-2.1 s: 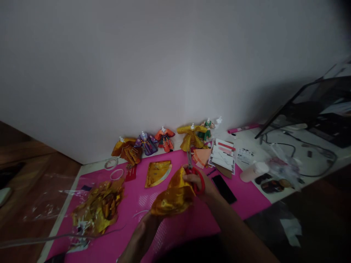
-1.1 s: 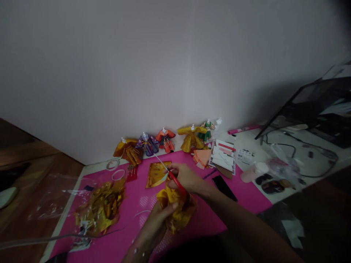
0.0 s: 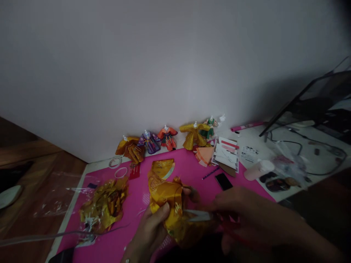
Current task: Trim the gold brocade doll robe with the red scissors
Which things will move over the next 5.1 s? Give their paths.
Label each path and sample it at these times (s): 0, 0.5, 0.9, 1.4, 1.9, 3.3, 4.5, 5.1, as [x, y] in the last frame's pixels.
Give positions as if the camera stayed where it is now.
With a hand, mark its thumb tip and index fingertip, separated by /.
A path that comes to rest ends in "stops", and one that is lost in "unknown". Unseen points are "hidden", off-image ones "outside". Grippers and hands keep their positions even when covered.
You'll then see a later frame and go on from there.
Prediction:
red-handled scissors: [217, 218] [213, 224] [212, 224] [212, 224] [212, 224] [220, 218] [218, 210] [217, 208]
gold brocade doll robe: [175, 210] [177, 208] [176, 208] [175, 209] [175, 210] [174, 201] [175, 197] [176, 196]
left hand: [170, 203]/[181, 188] [174, 208]/[183, 195] [173, 208]/[184, 190] [172, 208]/[183, 190] [168, 217]/[184, 191] [180, 214]/[184, 195] [182, 202]/[180, 186] [183, 197]/[177, 179]
right hand: [218, 242]/[201, 225] [217, 251]/[206, 232] [213, 260]/[211, 236] [216, 248]/[214, 239] [225, 237]/[217, 239] [221, 235]/[210, 228] [221, 217]/[196, 208] [220, 215]/[208, 214]

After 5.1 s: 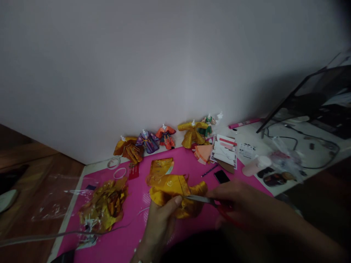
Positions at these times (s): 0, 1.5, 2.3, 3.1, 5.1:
gold brocade doll robe: [175, 194] [177, 194] [176, 193] [171, 187] [181, 198]
left hand: [182, 195]/[176, 177] [184, 194]/[179, 181] [183, 192]/[179, 179] [185, 188]/[172, 172] [170, 193]/[177, 188]
right hand: [219, 211]/[207, 210] [222, 207]/[202, 203] [215, 214]/[200, 197] [205, 231]/[196, 202] unknown

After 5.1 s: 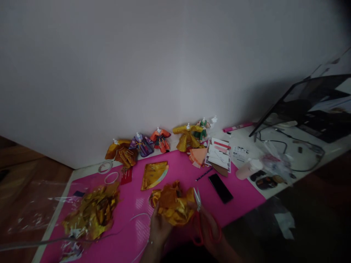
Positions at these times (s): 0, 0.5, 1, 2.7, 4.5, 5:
red-handled scissors: hidden hidden [199, 204] [206, 222] [203, 199] [213, 200]
gold brocade doll robe: [174, 205] [175, 208] [174, 210] [157, 212] [175, 209] [174, 206]
left hand: [163, 200]/[170, 193] [167, 203]/[175, 198] [176, 212]/[179, 207] [163, 214]/[164, 209] [171, 201]/[184, 199] [179, 202]/[177, 195]

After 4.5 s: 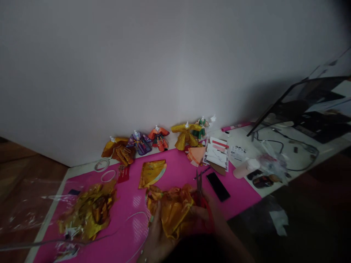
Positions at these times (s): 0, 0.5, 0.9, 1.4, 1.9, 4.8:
red-handled scissors: [201, 198] [212, 199] [204, 209] [200, 223] [196, 221] [203, 218]
gold brocade doll robe: [173, 208] [173, 205] [162, 210] [158, 215] [157, 215] [164, 209]
left hand: [169, 200]/[182, 198] [177, 202]/[175, 194] [168, 206]/[166, 193] [165, 213]/[167, 198] [169, 212]/[170, 198] [182, 197]/[183, 192]
right hand: [189, 210]/[190, 196] [196, 213]/[197, 195] [197, 216]/[191, 203] [197, 246]/[187, 231] [190, 250]/[184, 233] [190, 234]/[185, 226]

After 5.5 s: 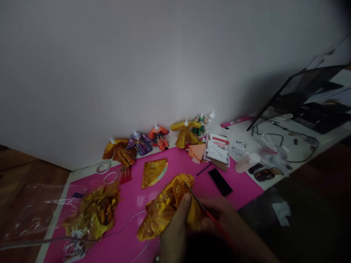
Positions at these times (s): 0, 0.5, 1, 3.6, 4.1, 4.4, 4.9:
red-handled scissors: [206, 213] [206, 212] [205, 212] [183, 183] [190, 185] [196, 186] [209, 190]
gold brocade doll robe: [168, 206] [168, 206] [167, 205] [169, 207] [167, 206] [168, 207] [169, 217]
left hand: [187, 192]/[186, 190] [186, 193]/[184, 189] [185, 193]/[183, 187] [161, 206]/[166, 198] [175, 213]/[177, 191] [179, 206]/[178, 191] [161, 201]/[166, 194]
right hand: [193, 231]/[186, 219] [195, 230]/[186, 221] [192, 226]/[190, 223] [182, 177]/[168, 184] unknown

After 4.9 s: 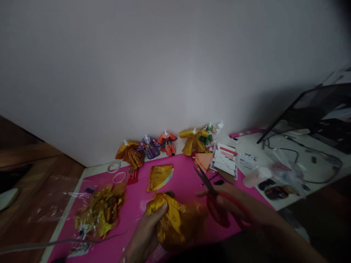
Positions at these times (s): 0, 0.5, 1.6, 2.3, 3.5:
red-handled scissors: [215, 196] [209, 229] [200, 220] [202, 222] [204, 223]
gold brocade doll robe: [174, 219] [171, 216] [169, 212] [169, 214] [171, 216]
left hand: [168, 202]/[173, 196] [165, 199]/[169, 189] [178, 207]/[172, 190] [179, 208]/[171, 194] [180, 205]/[177, 196]
right hand: [214, 199]/[195, 195] [209, 255]/[194, 243] [197, 244]/[185, 214] [197, 249]/[188, 218] [194, 248]/[185, 231]

